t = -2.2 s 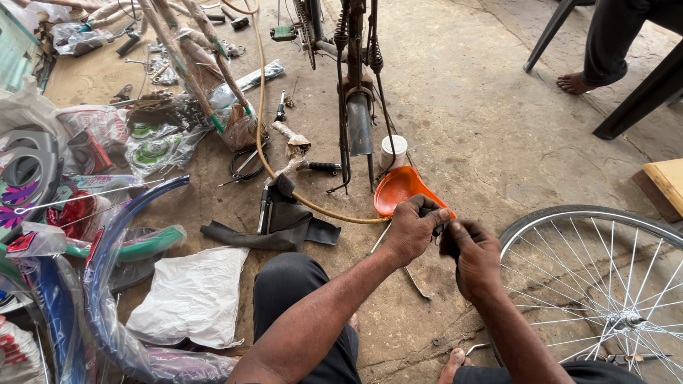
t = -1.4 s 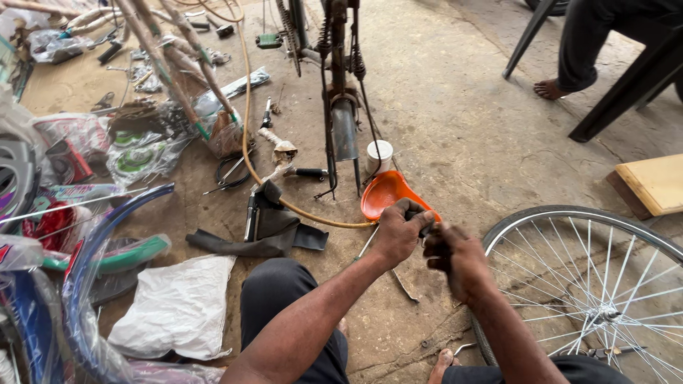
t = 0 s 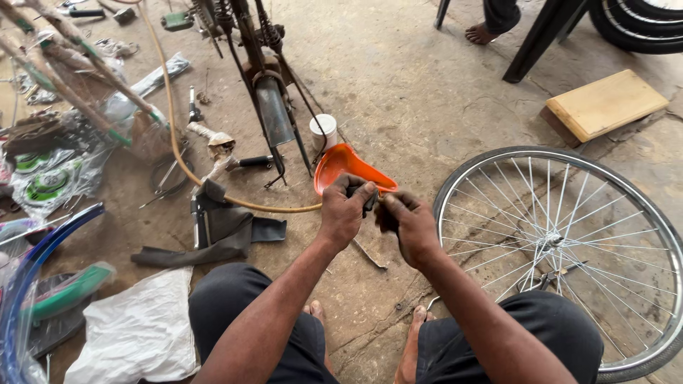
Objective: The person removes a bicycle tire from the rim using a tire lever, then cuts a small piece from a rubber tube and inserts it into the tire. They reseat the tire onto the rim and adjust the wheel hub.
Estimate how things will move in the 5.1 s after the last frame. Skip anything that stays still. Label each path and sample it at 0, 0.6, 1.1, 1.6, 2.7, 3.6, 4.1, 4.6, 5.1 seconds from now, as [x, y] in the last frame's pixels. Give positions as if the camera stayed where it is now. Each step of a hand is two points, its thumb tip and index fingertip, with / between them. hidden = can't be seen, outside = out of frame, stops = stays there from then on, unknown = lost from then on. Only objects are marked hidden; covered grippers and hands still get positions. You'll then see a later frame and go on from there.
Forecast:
small piece of dark rubber tube: [369, 198] [354, 199] [357, 199] [367, 198] [367, 198] [364, 197] [369, 200] [357, 205] [366, 202]
small brass valve pin: [381, 197] [365, 198] [368, 200] [379, 201] [379, 202] [378, 200] hidden hidden hidden
left hand: [372, 182]/[369, 188] [355, 185]/[353, 188] [357, 186]/[356, 190] [367, 185]/[365, 190] [368, 185]/[365, 190] [367, 182]/[363, 190] [370, 189]/[370, 191] [362, 187]/[360, 195] [365, 185]/[368, 193]
right hand: [391, 196]/[385, 196] [371, 199]/[368, 202] [377, 201]/[372, 197] [387, 201]/[384, 198] [387, 200]/[382, 196] [389, 194]/[379, 194] [371, 209]/[376, 193] [363, 205]/[370, 200] [375, 193]/[376, 190]

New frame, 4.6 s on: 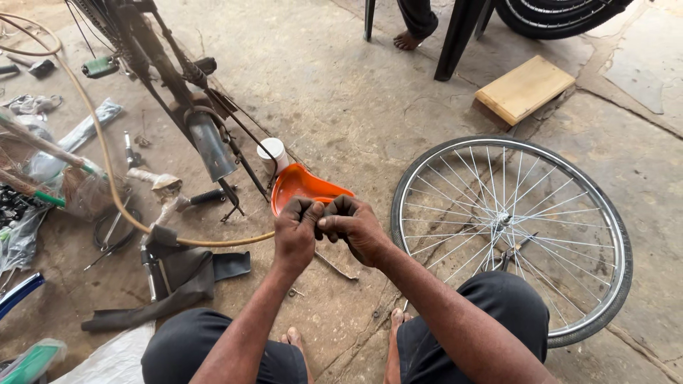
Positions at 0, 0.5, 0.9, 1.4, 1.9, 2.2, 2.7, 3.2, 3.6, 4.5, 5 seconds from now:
small piece of dark rubber tube: [318, 222] [326, 217] [332, 205] [336, 197] [336, 199] [340, 199] [338, 216] [331, 207] [317, 214] [338, 190] [335, 194]
left hand: [319, 204]/[319, 211] [322, 201]/[327, 208] [333, 203]/[333, 203] [332, 197]/[340, 197] [335, 195]/[340, 197] [342, 199]/[341, 200] [346, 221]/[341, 216] [330, 211]/[331, 207] [316, 208]/[321, 209] [337, 209]/[328, 200] [331, 205]/[335, 196]
right hand: [324, 221]/[330, 214] [333, 207]/[334, 204] [339, 200]/[336, 196] [340, 204]/[338, 203] [351, 188]/[345, 199] [352, 197]/[346, 196] [355, 208]/[352, 208] [349, 203]/[347, 204] [360, 208]/[357, 210] [357, 205]/[355, 206] [339, 217]/[340, 216]

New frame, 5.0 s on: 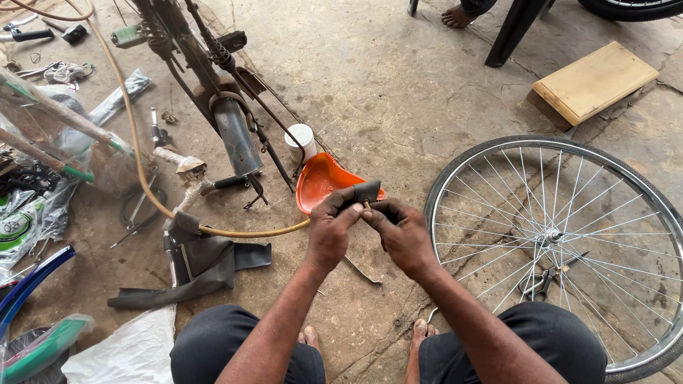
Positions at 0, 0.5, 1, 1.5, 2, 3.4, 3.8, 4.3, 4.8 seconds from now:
small piece of dark rubber tube: [364, 192] [370, 196] [372, 201] [371, 207] [371, 205] [376, 199] [380, 206] [389, 208] [387, 201]
left hand: [359, 204]/[364, 194] [360, 198]/[367, 196] [360, 204]/[366, 204] [364, 212]/[370, 202] [361, 210]/[365, 204] [362, 204]/[366, 199] [365, 213]/[372, 208] [375, 220]/[378, 207] [378, 210]/[378, 214]
right hand: [367, 217]/[368, 215] [359, 224]/[373, 201] [366, 225]/[375, 203] [368, 225]/[373, 215] [366, 223]/[367, 206] [374, 218]/[373, 200] [377, 216]/[378, 207] [392, 211]/[390, 209] [394, 199]/[392, 198]

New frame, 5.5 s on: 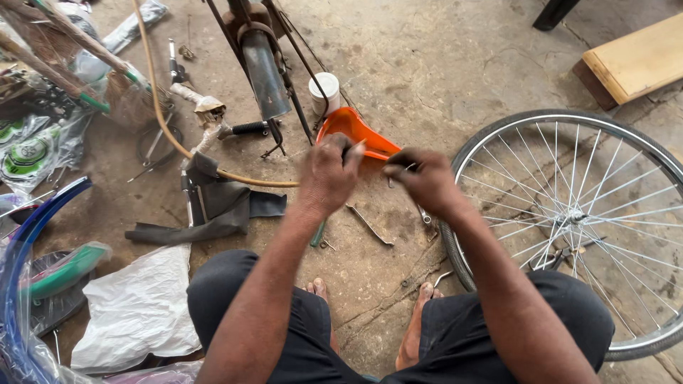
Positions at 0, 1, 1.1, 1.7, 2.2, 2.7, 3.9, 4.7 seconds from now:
spoked bicycle wheel with black tire: [572, 224] [572, 224] [572, 224] [572, 224] [560, 226] [580, 213] outside outside
left hand: [349, 145]/[346, 159] [504, 201]/[489, 182] [508, 206]/[493, 191] [431, 216]/[412, 216] [415, 214]/[411, 225] [476, 194]/[466, 197] [605, 201]/[565, 180] [594, 197]/[557, 186]
right hand: [388, 173]/[388, 170] [529, 223]/[524, 205] [533, 227]/[528, 215] [485, 225]/[480, 220] [491, 234]/[488, 235] [519, 229]/[516, 225] [526, 210]/[528, 197] [530, 203]/[521, 187]

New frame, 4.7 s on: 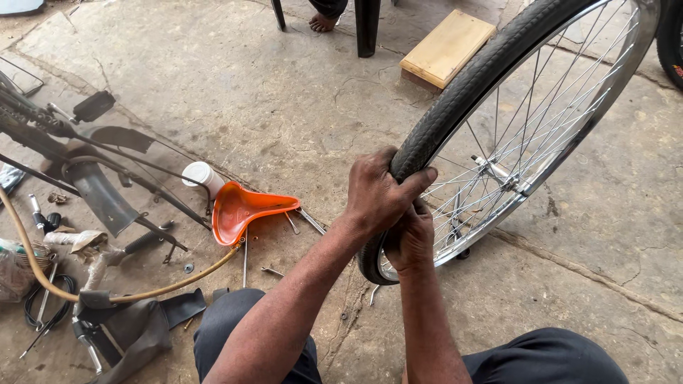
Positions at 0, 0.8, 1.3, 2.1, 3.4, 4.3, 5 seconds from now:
spoked bicycle wheel with black tire: [504, 144] [502, 166] [499, 167] [498, 166] [507, 161] [493, 180] [499, 178]
left hand: [431, 172]/[409, 174] [373, 185]/[360, 180] [373, 186]/[357, 180] [371, 189]/[354, 182] [411, 155]/[392, 172] [398, 165]/[376, 173] [395, 177]/[377, 182]
right hand: [409, 194]/[398, 183] [361, 212]/[359, 198] [362, 210]/[356, 199] [366, 205]/[353, 188] [390, 195]/[375, 191] [379, 199]/[369, 199] [378, 209]/[366, 199]

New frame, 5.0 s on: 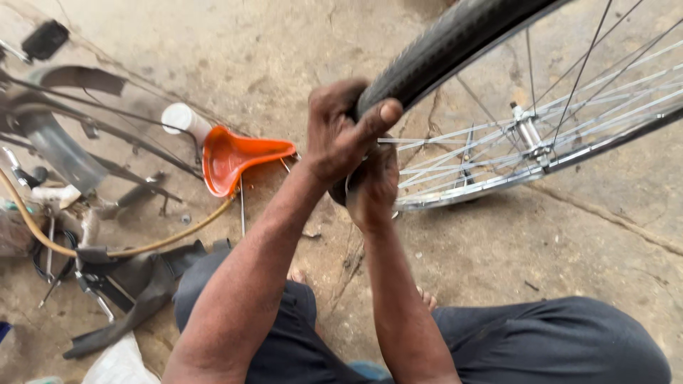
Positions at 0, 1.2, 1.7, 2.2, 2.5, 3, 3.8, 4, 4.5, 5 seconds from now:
spoked bicycle wheel with black tire: [525, 112] [558, 97] [585, 89] [577, 90] [561, 86] [537, 116] [537, 115] [552, 116] [569, 135] [565, 133]
double-ended ring spanner: [308, 235] [308, 235] [308, 235] [308, 235] hidden hidden [312, 214] [327, 209] [388, 280] [402, 265]
left hand: [397, 115]/[377, 122] [482, 95]/[438, 72] [498, 87]/[457, 72] [460, 82]/[420, 72] [453, 81]/[414, 70] [412, 100]/[397, 99] [354, 89]/[353, 122] [389, 97]/[377, 119] [420, 112]/[391, 129] [404, 117]/[382, 132]
right hand: [380, 152]/[366, 140] [466, 107]/[436, 88] [485, 102]/[450, 83] [442, 106]/[435, 87] [445, 93]/[421, 79] [323, 213]/[328, 201] [295, 220]/[305, 215] [326, 199]/[323, 190] [393, 242]/[390, 220] [406, 238]/[405, 203]

